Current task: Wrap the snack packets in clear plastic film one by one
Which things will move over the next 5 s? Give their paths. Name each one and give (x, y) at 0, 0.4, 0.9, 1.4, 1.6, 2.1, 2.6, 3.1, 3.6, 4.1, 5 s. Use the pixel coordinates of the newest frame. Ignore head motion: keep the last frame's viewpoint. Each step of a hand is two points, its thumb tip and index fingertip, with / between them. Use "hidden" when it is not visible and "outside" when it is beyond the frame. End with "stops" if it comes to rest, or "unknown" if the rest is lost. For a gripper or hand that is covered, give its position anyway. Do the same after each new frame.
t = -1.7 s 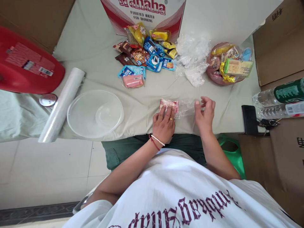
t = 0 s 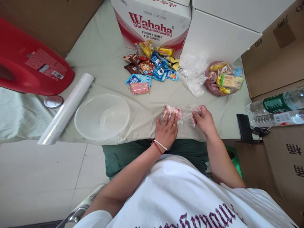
red and white snack packet: (173, 112) (165, 111) (170, 107) (173, 106) (169, 114) (204, 98) (225, 67) (228, 66) (232, 63) stops
clear plastic film sheet: (183, 115) (165, 111) (170, 107) (173, 106) (169, 114) (204, 98) (226, 67) (229, 65) (234, 63) stops
clear plastic film sheet: hidden hidden hidden hidden hidden hidden hidden hidden (197, 86) (165, 120) (199, 125)
crumpled piece of clear film: hidden hidden hidden hidden hidden hidden hidden hidden (187, 81) (175, 91) hidden
left hand: (175, 127)/(178, 115) (171, 131)/(174, 123) (154, 131)/(158, 131) (156, 130)/(160, 129) (159, 118)/(159, 114) (161, 124)/(157, 119) (151, 125)/(152, 123) (142, 130)/(147, 126) (153, 131)/(155, 130) (166, 120)/(163, 118) unknown
right hand: (191, 111)/(193, 111) (164, 111)/(163, 111) (161, 119)/(162, 110) (176, 112)/(173, 105) (179, 112)/(180, 108) (214, 95)/(212, 90) (231, 61)/(229, 61) (222, 55)/(218, 58) (202, 86)/(201, 87) (181, 105)/(179, 107) (205, 126)/(201, 127)

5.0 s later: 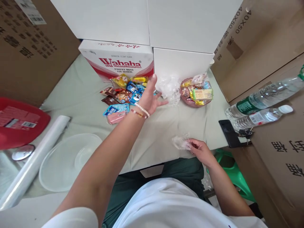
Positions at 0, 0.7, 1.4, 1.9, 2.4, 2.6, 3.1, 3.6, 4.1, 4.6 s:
clear plastic film sheet: (181, 143) (158, 137) (156, 143) (154, 143) (164, 137) (165, 136) (165, 140) (157, 139) (158, 139) (162, 140)
right hand: (186, 144)/(185, 145) (157, 142)/(162, 141) (161, 137)/(166, 133) (160, 137)/(166, 131) (177, 145)/(180, 144) (175, 143)/(178, 143) (176, 149)/(172, 143) (176, 137)/(177, 136) (173, 130)/(175, 128) (183, 138)/(178, 132)

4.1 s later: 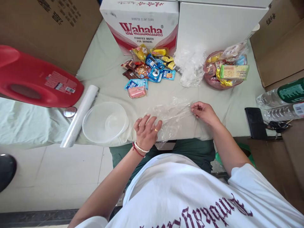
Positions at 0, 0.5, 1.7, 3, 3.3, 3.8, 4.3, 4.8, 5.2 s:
clear plastic film sheet: (172, 118) (176, 119) (166, 118) (170, 122) stops
yellow snack packet: (141, 53) (141, 53) (141, 53) (148, 70) (151, 73) stops
pink snack packet in clear wrapper: hidden hidden hidden (114, 52) (114, 52) (114, 52) (154, 53) (145, 83) (145, 83)
left hand: (157, 127)/(160, 124) (165, 127)/(157, 111) (153, 122)/(150, 110) (152, 122)/(150, 110) (152, 121)/(150, 110) (153, 122)/(150, 111) (156, 124)/(150, 111) stops
right hand: (190, 110)/(191, 108) (200, 118)/(196, 112) (179, 115)/(175, 115) (154, 80)/(147, 76) (148, 69)/(147, 69) (135, 58)/(138, 60) (158, 52)/(165, 56) (144, 60)/(144, 54) (145, 68)/(145, 60)

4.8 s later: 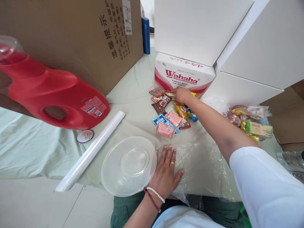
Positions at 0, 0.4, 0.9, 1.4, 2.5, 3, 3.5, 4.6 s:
clear plastic film sheet: (197, 170) (197, 170) (197, 170) (197, 170) (197, 170) (197, 170) (197, 170) (196, 151)
green-edged wafer packets: (170, 94) (168, 96) (175, 85) (200, 160) (201, 160) (202, 165) (196, 166) (204, 167)
left hand: (181, 169)/(176, 151) (180, 169)/(176, 151) (184, 173)/(176, 151) (183, 169)/(173, 148) (178, 163)/(173, 148) (177, 163)/(174, 148) (175, 162)/(174, 148) (170, 149)/(168, 147)
right hand: (175, 98)/(175, 93) (173, 104)/(173, 96) (178, 93)/(180, 82) (203, 166)/(197, 153) (208, 163)/(203, 150) (207, 168)/(201, 156) (200, 169)/(193, 155) (228, 157)/(221, 153)

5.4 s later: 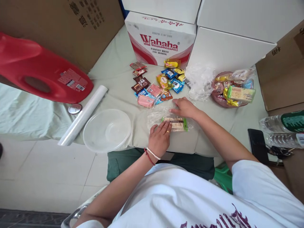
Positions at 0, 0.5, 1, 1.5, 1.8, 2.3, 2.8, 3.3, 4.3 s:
clear plastic film sheet: (171, 120) (170, 122) (175, 125) (176, 123) (180, 122) (180, 124) (174, 123) stops
left hand: (168, 133)/(174, 124) (167, 134)/(173, 124) (151, 129)/(151, 120) (162, 125)/(160, 124) (176, 127)/(177, 124) (174, 130)/(174, 122) (177, 125)/(177, 127) (168, 133)/(164, 123) (172, 132)/(178, 124)
right hand: (171, 112)/(172, 105) (171, 119)/(170, 119) (175, 135)/(165, 131) (172, 137)/(164, 133) (176, 138)/(170, 137) (187, 123)/(191, 119) (185, 125)/(183, 124) (184, 124)/(182, 124) (179, 119)/(180, 120)

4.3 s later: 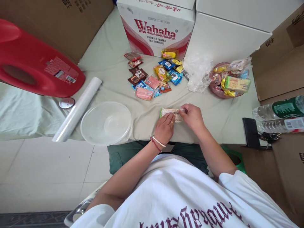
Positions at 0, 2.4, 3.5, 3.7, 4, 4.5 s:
clear plastic film sheet: (173, 114) (233, 74) (237, 70) (237, 70) (237, 71) (245, 81)
green-edged wafer packets: (171, 115) (233, 74) (237, 70) (237, 70) (237, 71) (245, 81)
pink bowl of snacks: (228, 80) (228, 80) (228, 80) (230, 74) (233, 74) (234, 81)
left hand: (172, 123)/(177, 116) (172, 125)/(175, 124) (174, 127)/(178, 126) stops
right hand: (179, 111)/(179, 111) (247, 67)/(245, 70) (229, 80)/(229, 78) (229, 81)/(229, 79) (215, 85)/(218, 76) (231, 101)/(227, 99)

